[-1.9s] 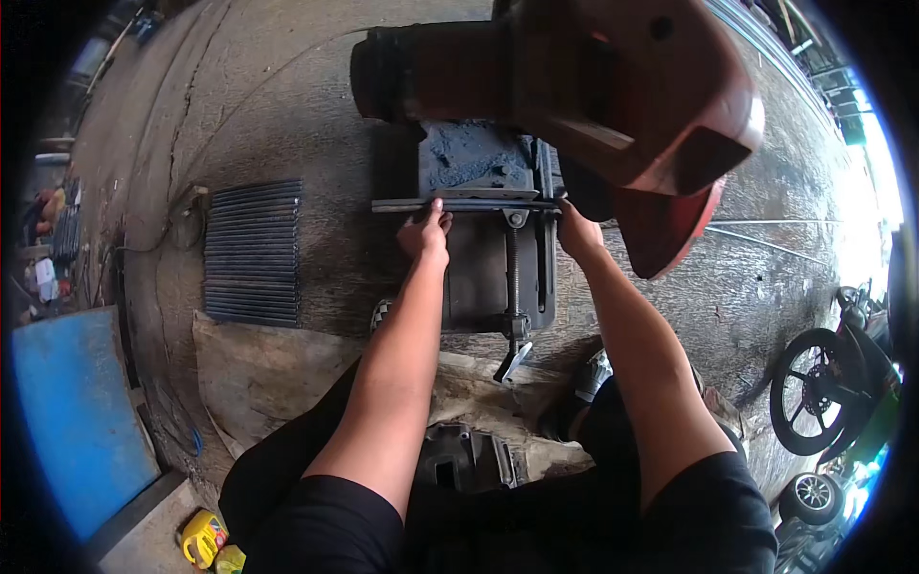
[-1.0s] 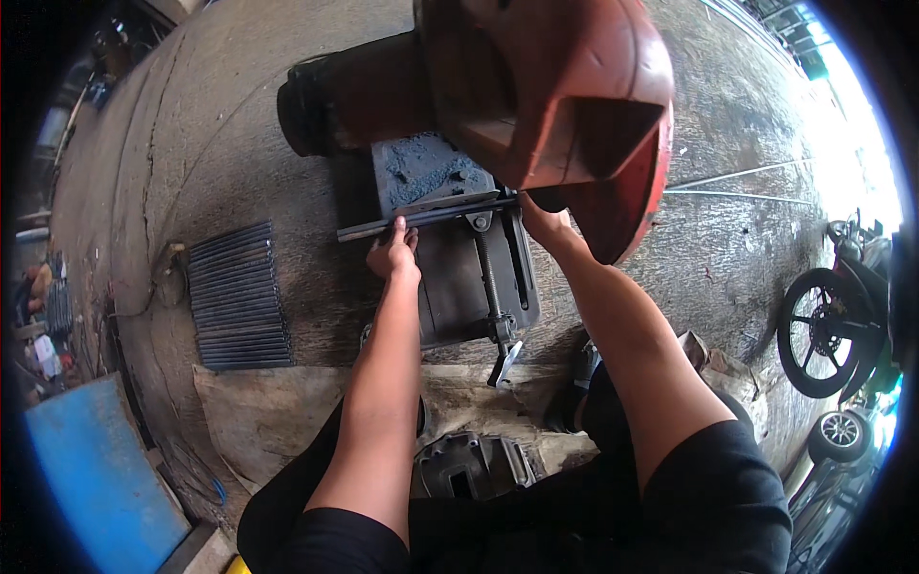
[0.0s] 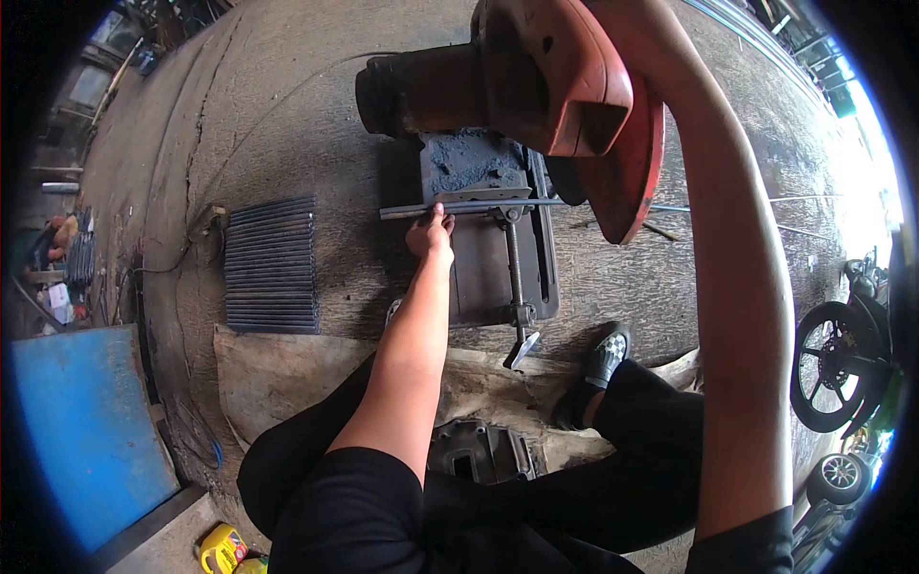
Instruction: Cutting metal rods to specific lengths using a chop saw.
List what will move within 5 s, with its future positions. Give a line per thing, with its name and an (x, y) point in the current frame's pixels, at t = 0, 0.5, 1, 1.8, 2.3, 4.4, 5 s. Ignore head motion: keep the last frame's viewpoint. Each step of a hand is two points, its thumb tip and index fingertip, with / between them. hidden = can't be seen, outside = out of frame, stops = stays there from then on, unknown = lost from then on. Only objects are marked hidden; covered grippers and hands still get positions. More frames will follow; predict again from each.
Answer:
red chop saw head: (553, 83) (546, 94) (544, 202) (523, 292) (532, 292) (529, 302) (525, 300)
long metal rod: (557, 202) (551, 202) (676, 211) (722, 232) (726, 233) hidden (730, 235)
right hand: outside/(581, 1) outside/(590, 5) (607, 157)/(618, 116) (595, 237)/(619, 204) (601, 229)/(623, 188) (607, 217)/(621, 180) (602, 216)/(620, 180)

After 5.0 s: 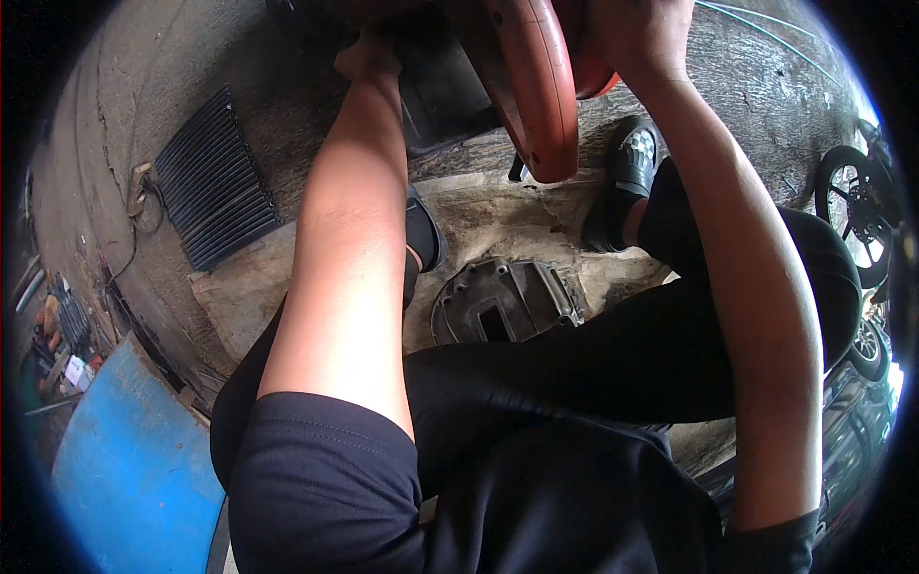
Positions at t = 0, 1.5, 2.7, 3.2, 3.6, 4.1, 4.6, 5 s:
red chop saw head: (520, 50) (526, 63) outside outside outside outside hidden hidden
long metal rod: (761, 29) (775, 39) outside outside outside outside outside outside
left hand: (377, 10)/(375, 32) (387, 42)/(373, 28) (327, 155)/(329, 131) (325, 171)/(325, 150) (372, 51)/(362, 45) (367, 21)/(365, 31) (376, 27)/(368, 33) (374, 29)/(375, 35)

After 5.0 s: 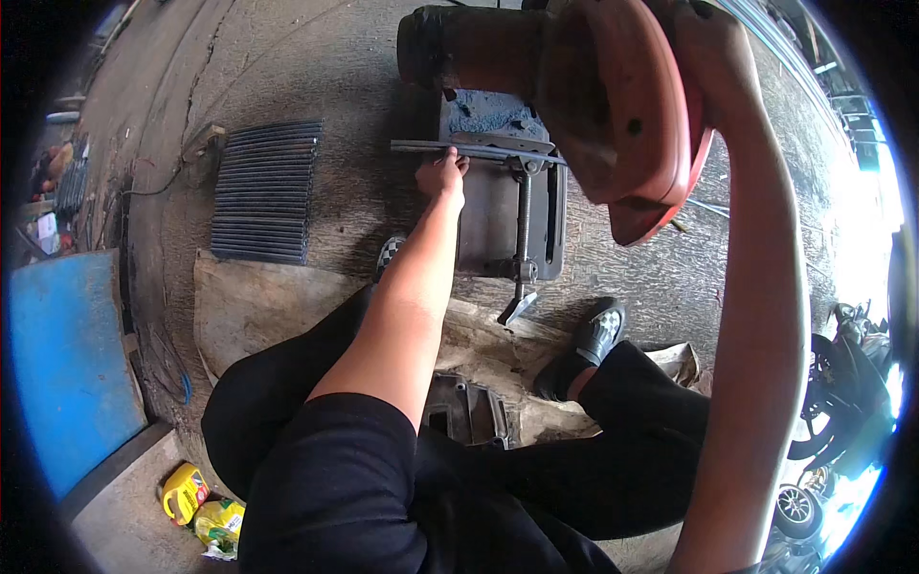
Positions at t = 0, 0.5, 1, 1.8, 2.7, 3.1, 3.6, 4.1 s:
red chop saw head: (610, 93) (603, 73) (622, 67) stops
right hand: (677, 15)/(681, 26) (656, 19)/(660, 19) (577, 169)/(575, 151) (577, 171)/(576, 157) (576, 163)/(582, 166) (576, 169)/(582, 164) (570, 159)/(576, 164) (572, 159)/(578, 165)

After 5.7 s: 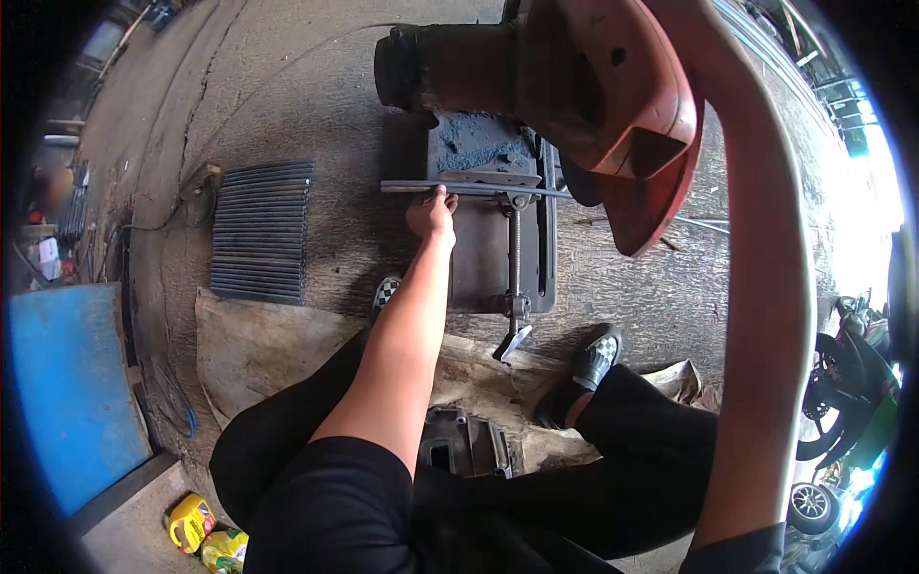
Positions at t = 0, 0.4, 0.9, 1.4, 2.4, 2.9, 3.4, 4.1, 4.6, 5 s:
red chop saw head: (596, 93) (558, 138) (543, 217) (530, 265) (536, 252) (525, 207) (517, 172) (528, 184) (514, 181) (502, 179)
short metal rod: (465, 191) (455, 193) hidden hidden hidden (344, 260) (352, 320) stops
long metal rod: (563, 194) (658, 218) (701, 232) (752, 261) (701, 236) (664, 216) stops
metal vise crank handle: (513, 342) (513, 342) (513, 342) (513, 342) (513, 342) (513, 342) (513, 342) (505, 333) (505, 323) (482, 323)
left hand: (438, 190)/(436, 193) (438, 190)/(433, 194) (441, 185)/(442, 191) (451, 195)/(437, 187) (446, 182)/(436, 191) (350, 256)/(342, 250) (546, 258)/(523, 229) (539, 272)/(547, 234) unknown
right hand: outside (657, 56)/(646, 32) (632, 219)/(641, 185) (616, 221)/(629, 188) (617, 227)/(632, 195) (602, 219)/(618, 188) (585, 222)/(610, 184) (487, 322)/(500, 313) (491, 309)/(502, 303) (462, 310)/(469, 304)

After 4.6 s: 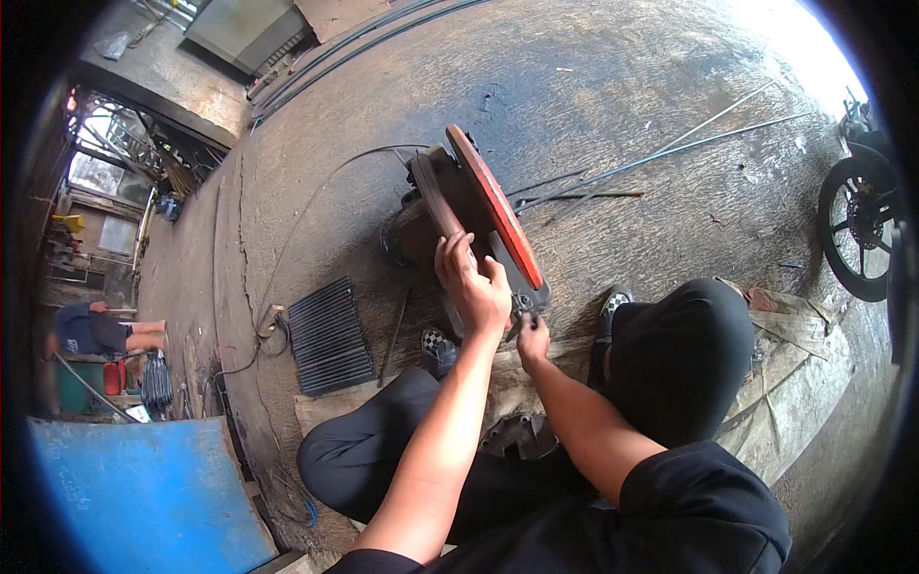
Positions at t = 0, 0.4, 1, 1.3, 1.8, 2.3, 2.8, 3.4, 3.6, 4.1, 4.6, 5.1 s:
red chop saw head: (447, 215) (440, 217) (462, 209) (462, 206) (458, 207) (455, 209) (469, 202) (453, 210) stops
metal vise crank handle: (527, 320) (511, 329) (529, 322) (534, 320) (528, 318) (526, 310) (532, 317) (522, 322) stops
right hand: (523, 320)/(533, 313) (502, 330)/(509, 325) (521, 322)/(529, 318) (532, 311)/(531, 319) (542, 311)/(531, 320) (516, 312)/(546, 306) (514, 313)/(532, 312) (519, 328)/(529, 317) (519, 325)/(530, 319) (516, 332)/(529, 319) (517, 328)/(528, 318) (513, 322)/(529, 317)

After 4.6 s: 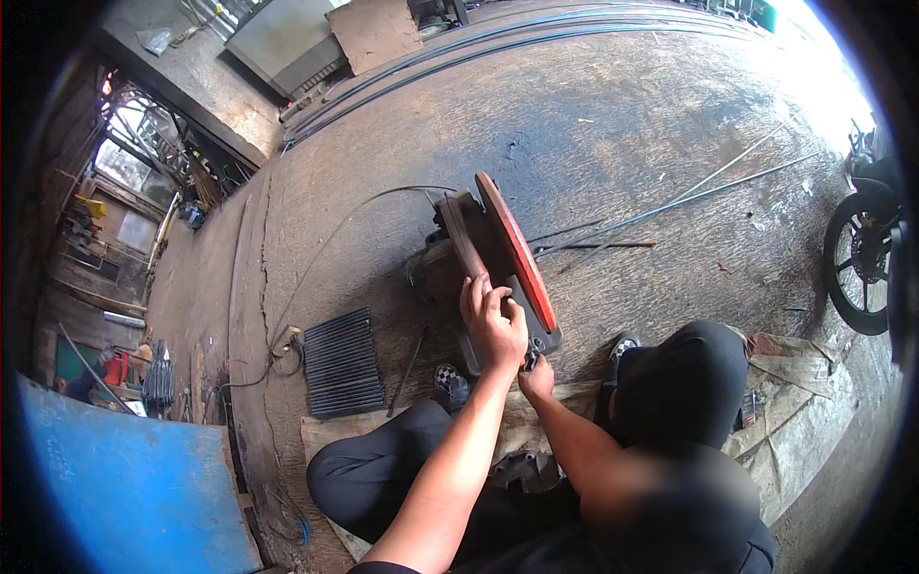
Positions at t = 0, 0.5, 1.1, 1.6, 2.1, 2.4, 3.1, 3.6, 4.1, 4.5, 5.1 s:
red chop saw head: (478, 251) (478, 250) (477, 252) (480, 250) (476, 252) (471, 253) (471, 253) (461, 257) (469, 255) (481, 250) (476, 252)
right hand: (524, 370)/(535, 361) (520, 364)/(535, 360) (515, 365)/(538, 353) (519, 364)/(538, 358) (523, 367)/(534, 360) (528, 360)/(527, 362) (535, 360)/(533, 363) (530, 356)/(523, 357) (536, 358)/(530, 359) (550, 355)/(544, 358) (551, 351)/(539, 361)

